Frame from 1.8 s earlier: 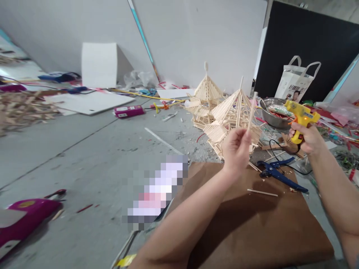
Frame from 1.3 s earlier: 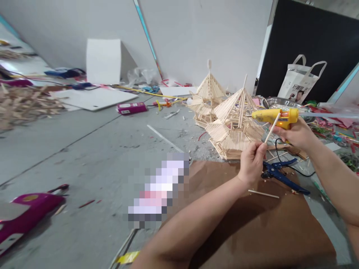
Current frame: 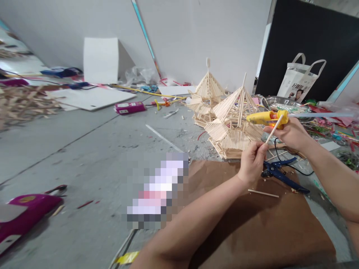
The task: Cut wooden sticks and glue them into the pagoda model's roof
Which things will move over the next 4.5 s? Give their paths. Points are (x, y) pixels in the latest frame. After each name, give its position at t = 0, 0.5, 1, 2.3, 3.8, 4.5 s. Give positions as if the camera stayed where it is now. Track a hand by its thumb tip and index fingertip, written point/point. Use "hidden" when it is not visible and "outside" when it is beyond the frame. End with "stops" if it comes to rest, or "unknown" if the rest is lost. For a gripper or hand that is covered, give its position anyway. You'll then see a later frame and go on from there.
yellow hot glue gun: (270, 118) (271, 118) (273, 113) (273, 107) (300, 146) hidden
thin wooden stick: (274, 130) (274, 130) (274, 129) (269, 129) (247, 116) (245, 112)
left hand: (266, 145)/(266, 152) (266, 145)/(265, 152) (265, 145)/(265, 151) (263, 143)/(263, 150) (251, 129)/(248, 135) (247, 126)/(242, 134)
right hand: (264, 131)/(268, 129) (265, 131)/(272, 132) (265, 125)/(275, 131) (264, 116)/(270, 123) (301, 139)/(309, 145) (247, 104)/(251, 105)

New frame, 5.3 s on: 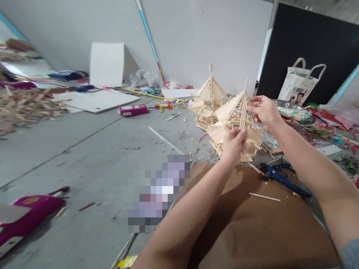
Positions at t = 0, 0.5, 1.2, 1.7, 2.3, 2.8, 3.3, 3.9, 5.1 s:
left hand: (248, 128)/(242, 136) (249, 129)/(242, 135) (248, 128)/(243, 135) (248, 128)/(243, 135) (247, 130)/(243, 135) (245, 130)/(243, 137) (245, 131)/(243, 132) (245, 138)/(243, 134) (252, 187)/(249, 191)
right hand: (242, 105)/(253, 101) (243, 108)/(253, 101) (244, 108)/(253, 101) (244, 108)/(253, 102) (243, 107)/(253, 101) (243, 107)/(253, 101) (248, 105)/(253, 103) (275, 127)/(278, 129) (267, 179)/(266, 180)

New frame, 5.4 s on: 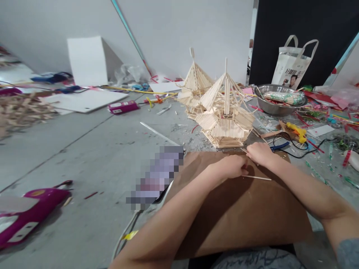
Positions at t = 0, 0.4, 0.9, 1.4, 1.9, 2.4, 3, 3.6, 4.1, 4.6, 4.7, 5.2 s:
thin wooden stick: (257, 178) (257, 178) (256, 174) (247, 135) (237, 122) (234, 118) (244, 120) (260, 166) (253, 177) stops
short wooden stick: (244, 150) (242, 155) (247, 153) (255, 133) (235, 95) (253, 131) (243, 171) stops
left hand: (247, 174)/(245, 173) (249, 183)/(249, 179) (240, 178)/(240, 183) (241, 150)/(240, 150) (241, 136)/(235, 138) (239, 133)/(234, 134) (246, 137)/(243, 133) (248, 165)/(248, 170) (251, 158)/(247, 163) (252, 156)/(256, 155) stops
right hand: (249, 154)/(250, 154) (249, 155)/(250, 157) (252, 158)/(252, 160) (254, 140)/(256, 139) (234, 102)/(238, 106) (253, 138)/(255, 140) (251, 161)/(254, 163) (306, 137)/(306, 139) (302, 146)/(300, 145) unknown

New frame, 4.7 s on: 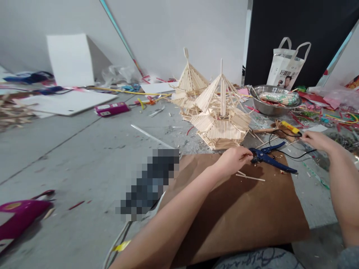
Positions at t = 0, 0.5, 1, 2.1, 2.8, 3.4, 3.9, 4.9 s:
thin wooden stick: hidden (289, 140) (255, 133) (242, 106) (233, 104) (235, 103) (226, 103) (226, 103)
left hand: (250, 158)/(253, 158) (252, 157)/(253, 159) (256, 142)/(256, 149) (233, 106)/(233, 116) (224, 105)/(223, 111) (235, 112)/(238, 119) (231, 112)/(234, 116) (230, 112)/(226, 121)
right hand: (302, 140)/(302, 141) (286, 138)/(282, 135) (256, 130)/(258, 129) (252, 103)/(253, 105) (268, 105)/(268, 96) (232, 95)/(237, 98) (222, 99)/(231, 96) (222, 99)/(231, 90)

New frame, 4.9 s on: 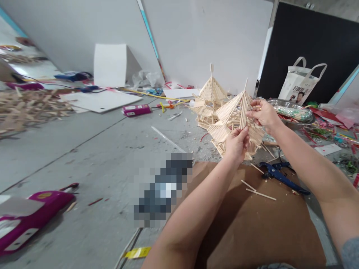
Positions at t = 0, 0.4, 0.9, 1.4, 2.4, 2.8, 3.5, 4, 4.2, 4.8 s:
thin wooden stick: (247, 117) (247, 117) (246, 117) (247, 117) (248, 119) (248, 119) (251, 120) (278, 150) (258, 173) (250, 175)
left hand: (250, 126)/(244, 134) (250, 127)/(245, 133) (250, 129)/(247, 131) (250, 129)/(246, 131) (253, 130)/(248, 132) (252, 129)/(246, 134) (254, 129)/(249, 135) (269, 159)/(266, 163) (249, 174)/(247, 178) (238, 174)/(240, 176)
right hand: (243, 113)/(252, 105) (243, 113)/(252, 106) (243, 114)/(252, 106) (246, 115)/(252, 106) (246, 117)/(253, 109) (245, 116)/(253, 109) (253, 114)/(260, 111) (262, 162)/(263, 164) (261, 167)/(261, 169) (256, 189)/(257, 191)

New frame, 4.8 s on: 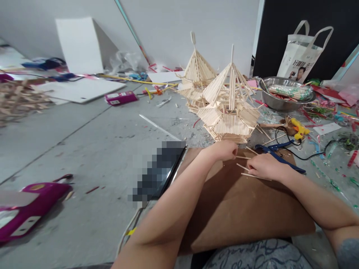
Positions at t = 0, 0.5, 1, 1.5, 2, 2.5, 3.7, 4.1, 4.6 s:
thin wooden stick: (254, 176) (250, 172) (253, 162) (241, 108) (238, 100) (235, 95) stops
thin wooden stick: (243, 158) (241, 169) stops
left hand: (232, 158)/(235, 159) (235, 154)/(236, 159) (251, 156)/(250, 159) (243, 119)/(240, 125) (244, 113)/(240, 119) (240, 109)/(239, 115) (239, 110)/(236, 116) stops
right hand: (251, 171)/(251, 172) (261, 177)/(260, 177) (263, 167)/(263, 168) (261, 101)/(262, 105) (238, 93)/(241, 94) (233, 92)/(238, 88) (228, 88)/(237, 87) stops

